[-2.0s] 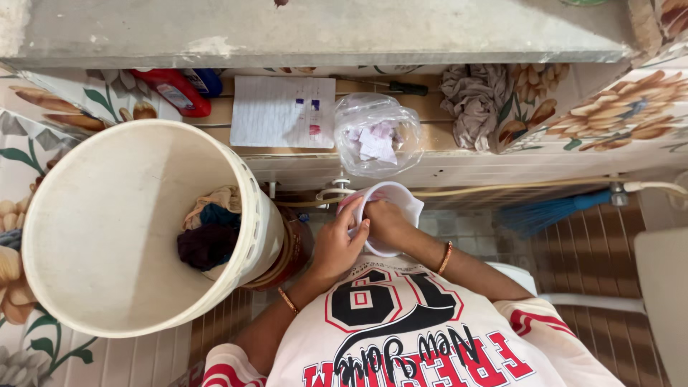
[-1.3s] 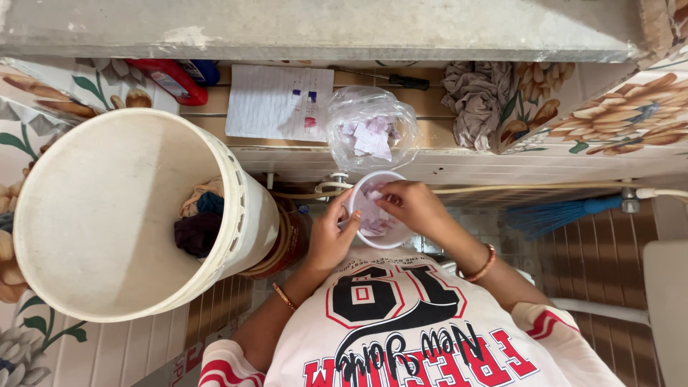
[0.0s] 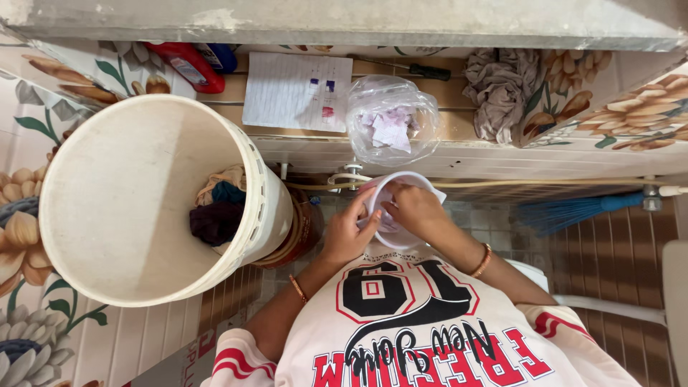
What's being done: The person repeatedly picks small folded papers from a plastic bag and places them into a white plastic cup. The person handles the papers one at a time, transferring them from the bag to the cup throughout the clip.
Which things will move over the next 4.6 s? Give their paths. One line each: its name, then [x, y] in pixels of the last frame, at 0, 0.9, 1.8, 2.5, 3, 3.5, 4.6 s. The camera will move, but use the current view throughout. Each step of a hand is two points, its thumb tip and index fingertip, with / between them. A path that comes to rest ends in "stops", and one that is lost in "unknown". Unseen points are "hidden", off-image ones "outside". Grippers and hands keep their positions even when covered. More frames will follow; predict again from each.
white plastic cup: [404, 210] [391, 204] [386, 207] [394, 212] [391, 208] [383, 202] [389, 207]
small folded paper: [393, 204] [386, 189] [388, 129] [388, 129] [388, 129] hidden hidden
small folded paper: hidden hidden hidden hidden [383, 206] [389, 120] [387, 128]
left hand: [380, 214]/[373, 188] [367, 209]/[361, 185] [362, 216]/[355, 191] [374, 219]/[367, 190] [370, 216]/[362, 191] [361, 213]/[352, 189] [363, 214]/[359, 191]
right hand: [385, 206]/[389, 193] [402, 189]/[404, 183] [410, 149]/[407, 128] [391, 214]/[387, 203] [395, 203]/[392, 196] [411, 121]/[407, 110] [370, 214]/[374, 194]

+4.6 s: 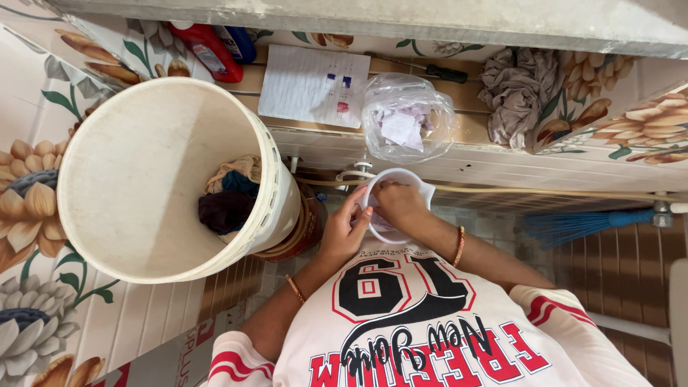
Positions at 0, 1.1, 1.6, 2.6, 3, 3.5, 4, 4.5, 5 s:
small folded paper: hidden [419, 138] [406, 124] [410, 126] [410, 126] [410, 126] [410, 126] hidden hidden
small folded paper: hidden hidden hidden hidden [382, 204] [389, 203] [408, 159] [406, 125] [410, 126]
right hand: [377, 212]/[382, 193] [435, 142]/[437, 140] [422, 131]/[430, 113] [390, 206]/[384, 198] [392, 211]/[391, 201] [402, 203]/[401, 198] [420, 162]/[418, 158] [423, 127]/[425, 110] [400, 218]/[387, 202]

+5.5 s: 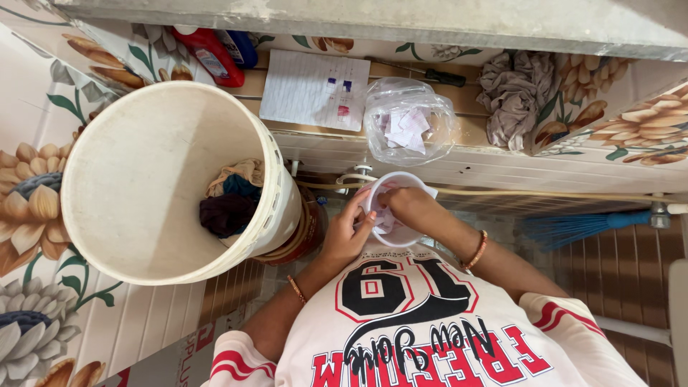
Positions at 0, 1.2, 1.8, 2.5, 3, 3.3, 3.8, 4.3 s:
small folded paper: [384, 214] [409, 128] [409, 128] [409, 128] [409, 128] hidden hidden hidden
small folded paper: hidden hidden hidden [384, 207] [399, 195] [417, 143] [400, 128] [407, 127]
right hand: [394, 219]/[383, 207] [427, 151]/[428, 134] [380, 232]/[372, 207] [388, 214]/[386, 208] [408, 199]/[406, 195] [425, 144]/[427, 139] [419, 122]/[423, 107] [400, 209]/[393, 197]

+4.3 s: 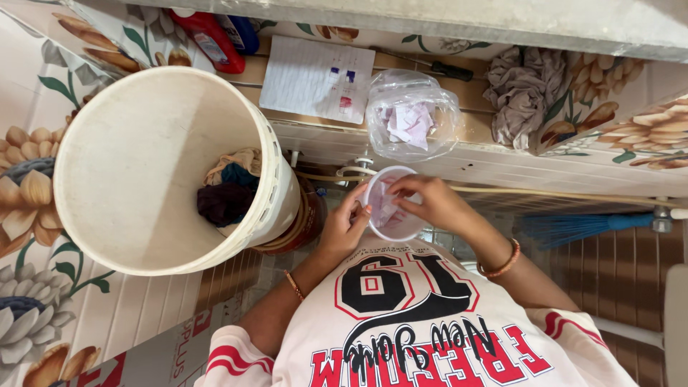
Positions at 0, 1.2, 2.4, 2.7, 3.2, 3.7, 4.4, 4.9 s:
small folded paper: [384, 201] [388, 205] [410, 120] [410, 120] [410, 120] [410, 120] hidden hidden
small folded paper: hidden hidden hidden hidden hidden [388, 199] [407, 120] [409, 122]
right hand: [398, 206]/[392, 193] [398, 206]/[397, 201] [420, 154]/[415, 135] [391, 210]/[382, 196] [389, 205]/[382, 193] [397, 203]/[391, 188] [432, 127]/[429, 112] [406, 171]/[401, 161]

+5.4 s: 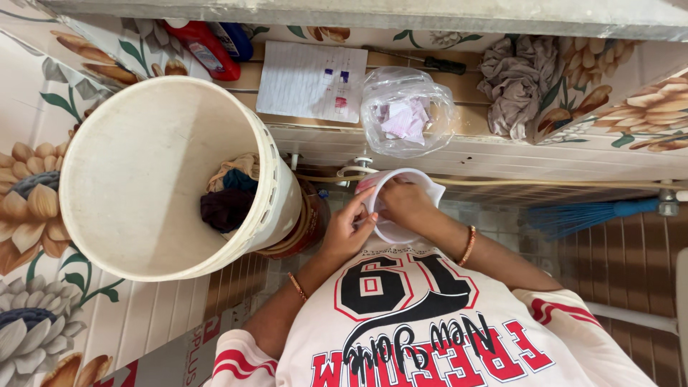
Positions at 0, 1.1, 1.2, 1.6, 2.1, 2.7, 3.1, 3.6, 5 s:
small folded paper: hidden [399, 186] [409, 172] [410, 115] [395, 113] [407, 118] stops
small folded paper: hidden hidden hidden hidden hidden hidden hidden [388, 220] [405, 177]
right hand: [385, 217]/[382, 193] [410, 189]/[408, 183] [418, 169]/[416, 169] [421, 120]/[416, 121] [401, 105]/[410, 106] [398, 168]/[405, 154] [404, 228]/[393, 217] [397, 221]/[391, 218] [416, 183]/[413, 168]

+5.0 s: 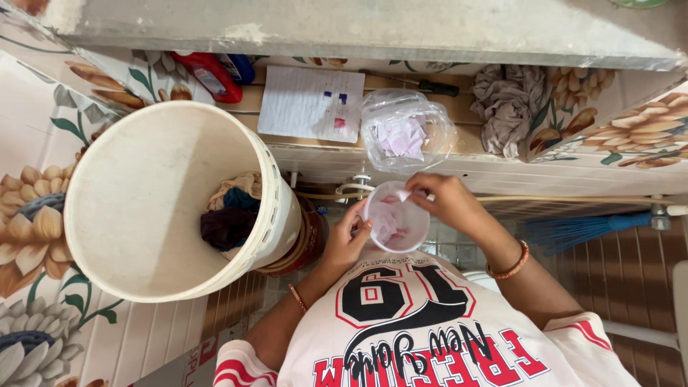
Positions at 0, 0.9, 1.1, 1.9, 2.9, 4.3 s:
small folded paper: [401, 196] [410, 135] [408, 133] [408, 133] [408, 133] hidden
small folded paper: hidden hidden hidden hidden [389, 212] [396, 137]
right hand: [412, 201]/[408, 187] [423, 147]/[418, 134] [405, 176]/[401, 166] [387, 219]/[386, 215] [403, 211]/[402, 204] [409, 138]/[407, 126]

